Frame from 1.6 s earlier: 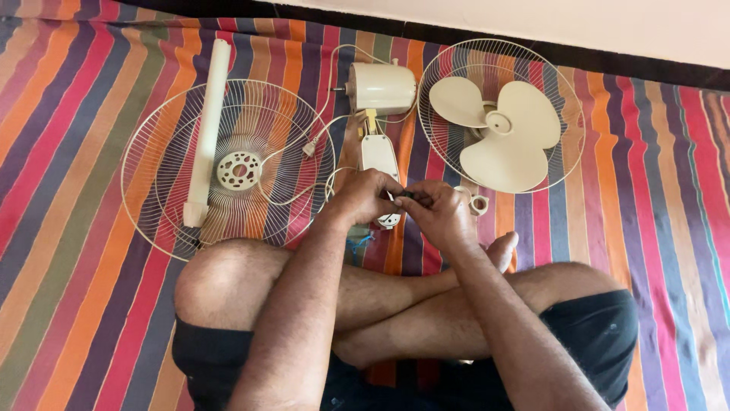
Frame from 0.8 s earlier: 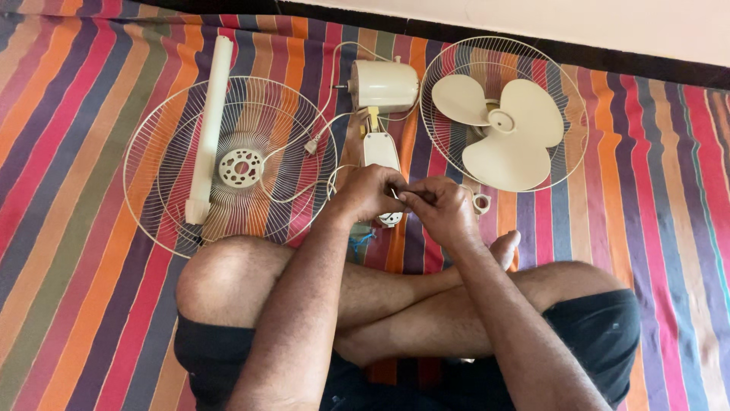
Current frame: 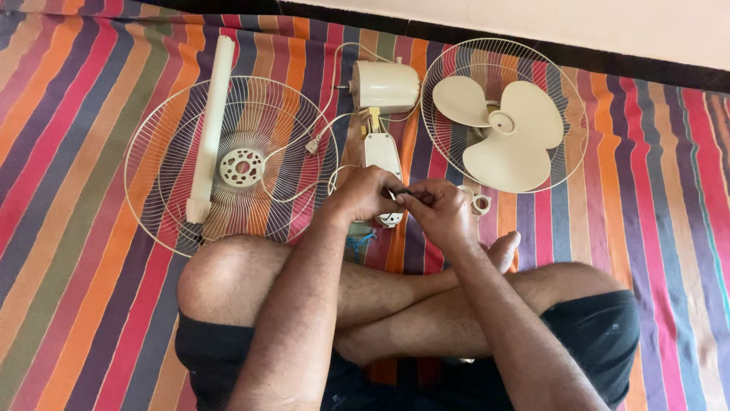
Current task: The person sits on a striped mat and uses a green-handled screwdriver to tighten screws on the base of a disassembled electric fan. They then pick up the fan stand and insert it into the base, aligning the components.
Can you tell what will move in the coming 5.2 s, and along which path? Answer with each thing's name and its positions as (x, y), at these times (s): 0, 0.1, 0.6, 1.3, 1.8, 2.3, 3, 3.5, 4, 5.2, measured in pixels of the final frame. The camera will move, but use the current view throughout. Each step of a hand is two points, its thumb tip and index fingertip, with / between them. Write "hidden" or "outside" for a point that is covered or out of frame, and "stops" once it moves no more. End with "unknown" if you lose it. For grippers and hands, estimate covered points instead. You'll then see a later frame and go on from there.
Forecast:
green-handled screwdriver: (403, 194) (404, 192) (426, 178) (527, 156) (517, 155) (508, 158) (419, 188) (417, 190) stops
left hand: (408, 208)/(407, 197) (408, 209)/(407, 197) (422, 196)/(422, 176) (404, 184)/(406, 186) (413, 198)/(411, 194) (415, 196)/(416, 195) (409, 190)/(405, 185) (409, 197)/(401, 194) (406, 202)/(401, 195) (378, 186)/(374, 181)
right hand: (402, 197)/(408, 192) (401, 197)/(410, 194) (437, 169)/(444, 168) (577, 137)/(564, 141) (563, 137)/(551, 141) (550, 137)/(541, 139) (406, 192)/(417, 201) (403, 197)/(411, 203) stops

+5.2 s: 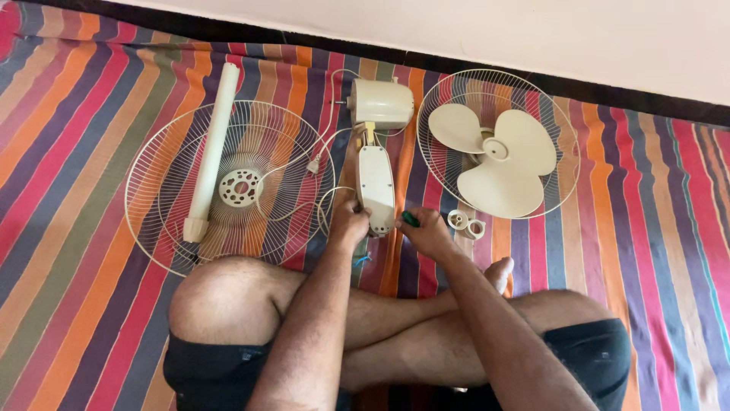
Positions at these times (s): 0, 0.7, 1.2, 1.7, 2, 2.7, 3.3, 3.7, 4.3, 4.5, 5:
green-handled screwdriver: (407, 218) (403, 222) (401, 222) (395, 223) (393, 223) (392, 221) (411, 204) (426, 200) (410, 208) stops
left hand: (370, 209)/(366, 204) (371, 209)/(366, 204) (371, 209)/(364, 203) (372, 209)/(363, 205) (371, 207)/(358, 200) (369, 208)/(362, 204) (366, 210)/(360, 198) (382, 226)/(392, 218) (381, 230)/(390, 224) stops
right hand: (395, 223)/(402, 226) (390, 227)/(397, 223) (391, 226)/(397, 221) (391, 228)/(399, 221) (389, 227)/(400, 222) (389, 227)/(404, 221) (410, 204)/(408, 204) (427, 198)/(430, 186) (408, 210)/(411, 198) (406, 212)/(409, 201) (401, 214)/(405, 198)

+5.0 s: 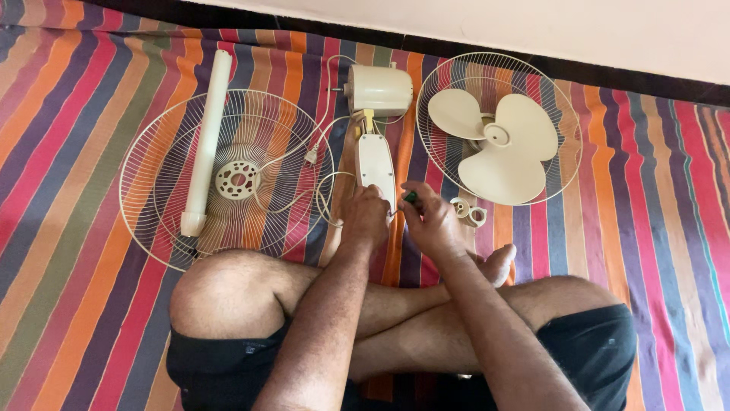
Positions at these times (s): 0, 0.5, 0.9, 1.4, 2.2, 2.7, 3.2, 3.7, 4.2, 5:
left hand: (379, 220)/(389, 214) (383, 226)/(389, 215) (390, 219)/(391, 212) (394, 216)/(392, 209) (388, 203)/(393, 198) (407, 209)/(404, 198) stops
right hand: (402, 204)/(406, 187) (396, 203)/(411, 192) (404, 198)/(408, 177) (400, 198)/(406, 183) (402, 196)/(408, 184) (405, 195)/(416, 190) (409, 198)/(409, 187) (405, 196)/(414, 192) (400, 197)/(419, 197) (402, 197)/(413, 194)

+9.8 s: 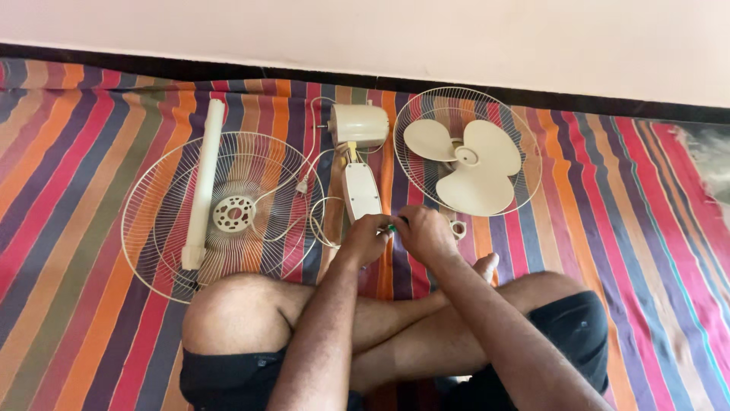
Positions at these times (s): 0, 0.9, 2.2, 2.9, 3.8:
green-handled screwdriver: (391, 227) (413, 224) (388, 220) (389, 214) hidden
left hand: (389, 231)/(395, 220) (387, 226)/(387, 220) (367, 202)/(367, 198) (362, 202)/(362, 199) (354, 215)/(353, 212)
right hand: (394, 218)/(403, 222) (419, 232)/(420, 219) (397, 224)/(394, 220) (395, 218)/(395, 218) (366, 216)/(375, 194)

